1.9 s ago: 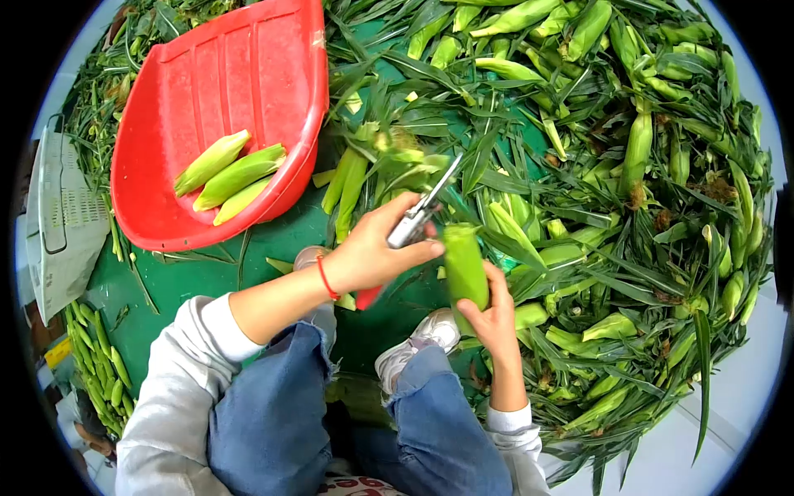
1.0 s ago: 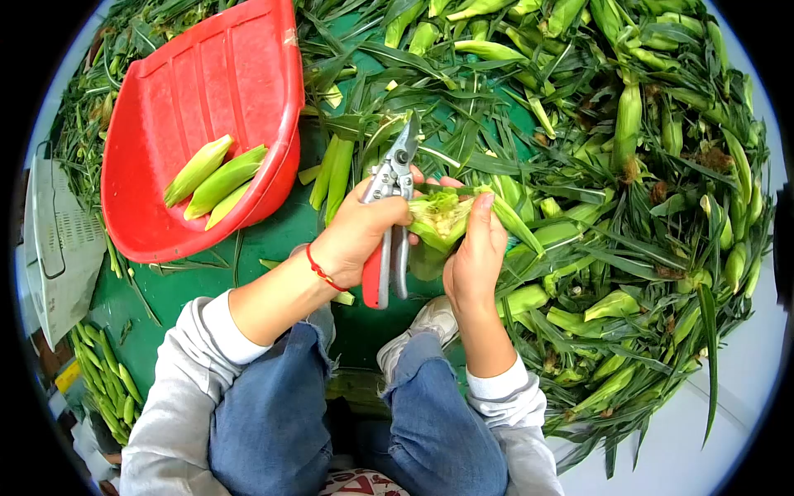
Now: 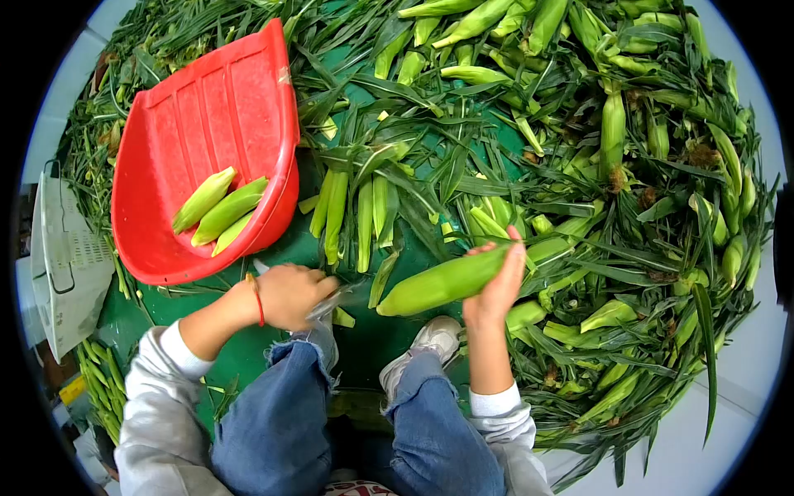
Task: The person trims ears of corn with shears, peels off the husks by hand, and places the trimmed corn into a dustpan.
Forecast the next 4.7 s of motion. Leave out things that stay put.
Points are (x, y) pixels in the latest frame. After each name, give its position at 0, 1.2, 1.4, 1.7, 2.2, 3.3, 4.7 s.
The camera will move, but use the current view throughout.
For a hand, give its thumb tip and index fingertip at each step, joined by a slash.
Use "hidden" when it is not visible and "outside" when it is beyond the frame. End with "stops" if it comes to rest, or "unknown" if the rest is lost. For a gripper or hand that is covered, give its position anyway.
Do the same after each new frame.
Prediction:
red-handled pruning shears: (325, 304) (116, 289) (205, 267) (320, 259) (421, 289) (409, 308) (385, 261)
ear of corn: (556, 242) (556, 242) (556, 242) (542, 244) (538, 262) (550, 269) (463, 279)
left hand: (311, 313)/(330, 285) (99, 292)/(124, 270) (203, 280)/(233, 245) (326, 291)/(347, 234) (434, 328)/(444, 273) (425, 311)/(436, 290) (410, 263)/(408, 240)
right hand: (513, 246)/(507, 230) (506, 313)/(506, 306) (572, 254)/(577, 253) (543, 225)/(577, 214) (573, 268)/(587, 217) (534, 265)/(556, 242) (487, 268)/(458, 259)

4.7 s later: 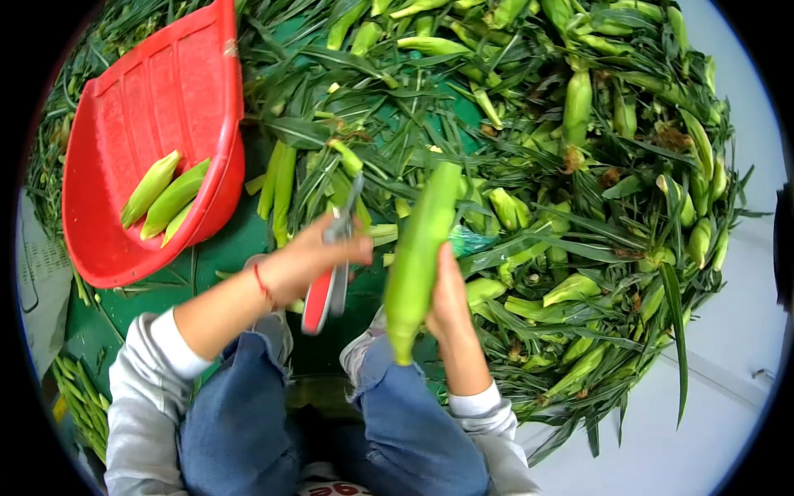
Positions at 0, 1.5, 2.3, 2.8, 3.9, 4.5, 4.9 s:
red-handled pruning shears: (335, 242) (333, 254) (337, 275) (359, 285) (336, 228) (350, 218) (322, 202)
ear of corn: (419, 258) (166, 226) stops
ear of corn: hidden (368, 217) (477, 224) (471, 233) (423, 277) (402, 245) (391, 236)
left hand: (362, 244)/(359, 217) (351, 279)/(341, 243) (357, 281)/(367, 260) (377, 294)/(384, 264) (348, 249)/(356, 206) (378, 238)/(378, 193) (333, 225)/(350, 175)
right hand: (445, 245)/(413, 237) (391, 236)/(392, 224) (515, 218)/(508, 201) (490, 226)/(504, 213) (424, 287)/(424, 250) (394, 247)/(420, 248) (450, 222)/(428, 212)

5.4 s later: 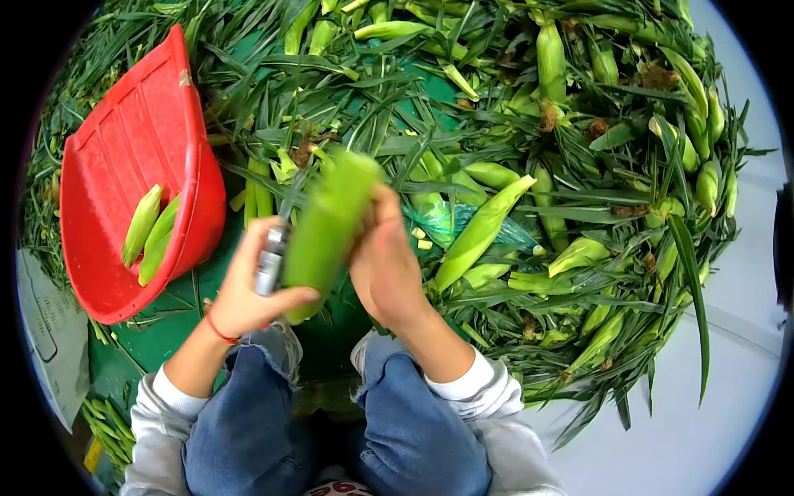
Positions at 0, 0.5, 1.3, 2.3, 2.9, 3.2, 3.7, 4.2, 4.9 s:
red-handled pruning shears: (273, 252) (110, 203) (261, 233) (338, 251) (277, 255) (346, 256) (304, 253) (295, 272) (295, 229)
ear of corn: (328, 233) (128, 211) (128, 256) stops
ear of corn: (481, 231) (462, 202) (425, 219) (414, 219) (455, 242) (390, 222) (375, 242) (389, 273) (380, 262)
left hand: (306, 294)/(284, 224) (114, 216)/(102, 190) (293, 252)/(288, 220) (360, 294)/(342, 229) (302, 280)/(300, 233) (350, 276)/(342, 204) (303, 282)/(323, 208) (293, 307)/(327, 235) (304, 254)/(301, 228)
right hand: (376, 219)/(370, 177) (449, 241)/(478, 212) (490, 199)/(463, 180) (462, 211)/(447, 189) (507, 215)/(457, 188) (413, 220)/(422, 192) (389, 265)/(401, 219) (399, 274)/(391, 247) (390, 288)/(401, 240)

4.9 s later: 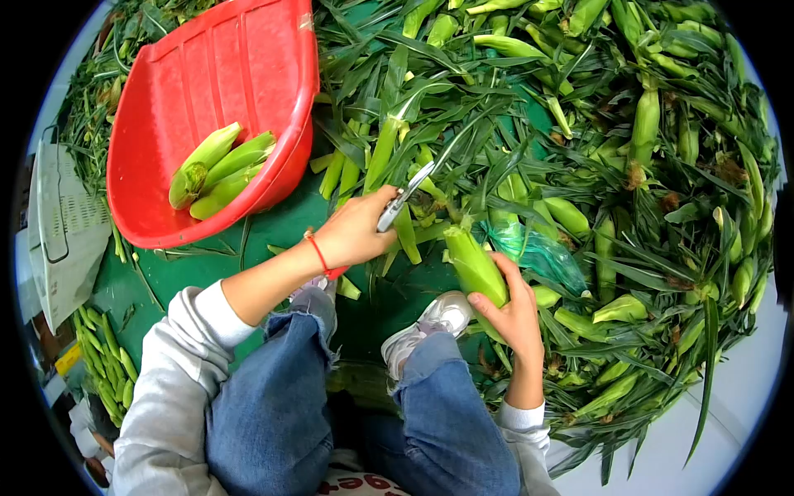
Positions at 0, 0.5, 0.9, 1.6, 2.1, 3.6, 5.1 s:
red-handled pruning shears: (392, 212) (397, 207) (413, 198) (404, 202) (385, 212) (164, 149) (442, 210)
ear of corn: (478, 270) (440, 253) (461, 225) (442, 224) (461, 274) (174, 117) (198, 128)
ear of corn: hidden (531, 301) (531, 301) (531, 301) (531, 301) (531, 301) (517, 207)
green plastic strip: (541, 254) (541, 254) (541, 254) (541, 254) (541, 254) (497, 308) (504, 281)
left hand: (395, 239)/(398, 213) (420, 219)/(422, 194) (441, 219)/(445, 179) (437, 232)/(431, 182) (395, 243)/(396, 193) (145, 118)/(155, 120) (443, 236)/(437, 177)
right hand: (471, 296)/(492, 254) (422, 278)/(458, 238) (462, 228)/(453, 211) (434, 242)/(455, 195) (448, 255)/(460, 208) (477, 344)/(484, 320) (506, 214)/(502, 197)

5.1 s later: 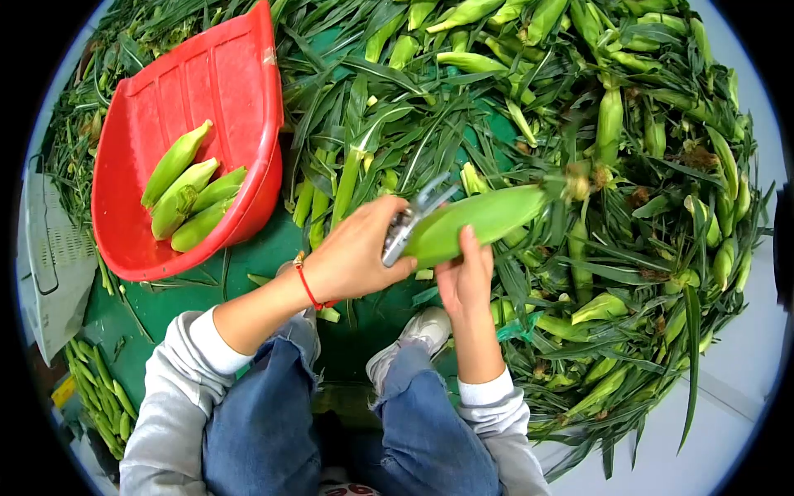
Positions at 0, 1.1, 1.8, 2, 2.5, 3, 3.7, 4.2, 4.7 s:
red-handled pruning shears: (402, 233) (394, 212) (373, 272) (363, 245) (424, 248) (239, 251) (337, 240) (370, 279) (381, 310)
ear of corn: (475, 223) (472, 266) (448, 283) (464, 290) (459, 280) (296, 226) (171, 136) stops
ear of corn: (500, 246) (500, 246) (500, 246) (500, 246) (500, 246) (500, 246) (457, 230) (525, 251) (508, 251)
left hand: (405, 258)/(395, 202) (398, 241)/(401, 197) (369, 296)/(386, 257) (363, 268)/(368, 239) (413, 266)/(423, 221) (251, 253)/(272, 212) (366, 286)/(379, 220) (388, 306)/(402, 261) (399, 321)/(408, 296)
right hand: (465, 231)/(462, 214) (461, 287)/(477, 251) (449, 311)/(456, 260) (463, 308)/(463, 261) (496, 253)/(442, 258) (493, 248)/(488, 233) (490, 209)/(488, 211) (553, 245)/(547, 228) (538, 251)/(526, 228)

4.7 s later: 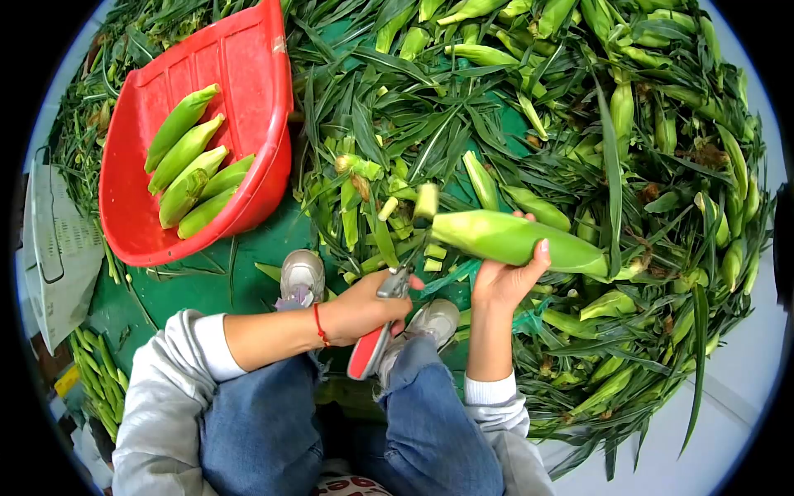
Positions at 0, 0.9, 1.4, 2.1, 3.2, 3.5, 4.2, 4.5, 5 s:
red-handled pruning shears: (388, 298) (412, 271) (376, 224) (373, 256) (172, 153) (165, 134) (398, 307) (400, 291) (370, 237)
ear of corn: (519, 242) (491, 250) (513, 237) (459, 253) (218, 132) (179, 163) (178, 175) stops
ear of corn: (538, 208) (538, 208) (538, 208) (538, 208) (534, 204) (503, 169) (536, 242) (530, 246) (511, 256)
left hand: (406, 309)/(416, 285) (424, 301)/(431, 253) (371, 253)/(376, 202) (366, 277)/(403, 220) (194, 169)/(188, 116) (175, 141)/(165, 106) (418, 309)/(432, 284) (423, 293)/(422, 271) (384, 226)/(396, 212)
right hand: (549, 241)/(537, 219) (531, 241)/(495, 209) (561, 240)/(526, 205) (462, 290)/(476, 251) (541, 221)/(549, 206) (507, 197)/(524, 176) (569, 243)/(557, 221) (556, 243)/(549, 223) (557, 236)/(524, 206)

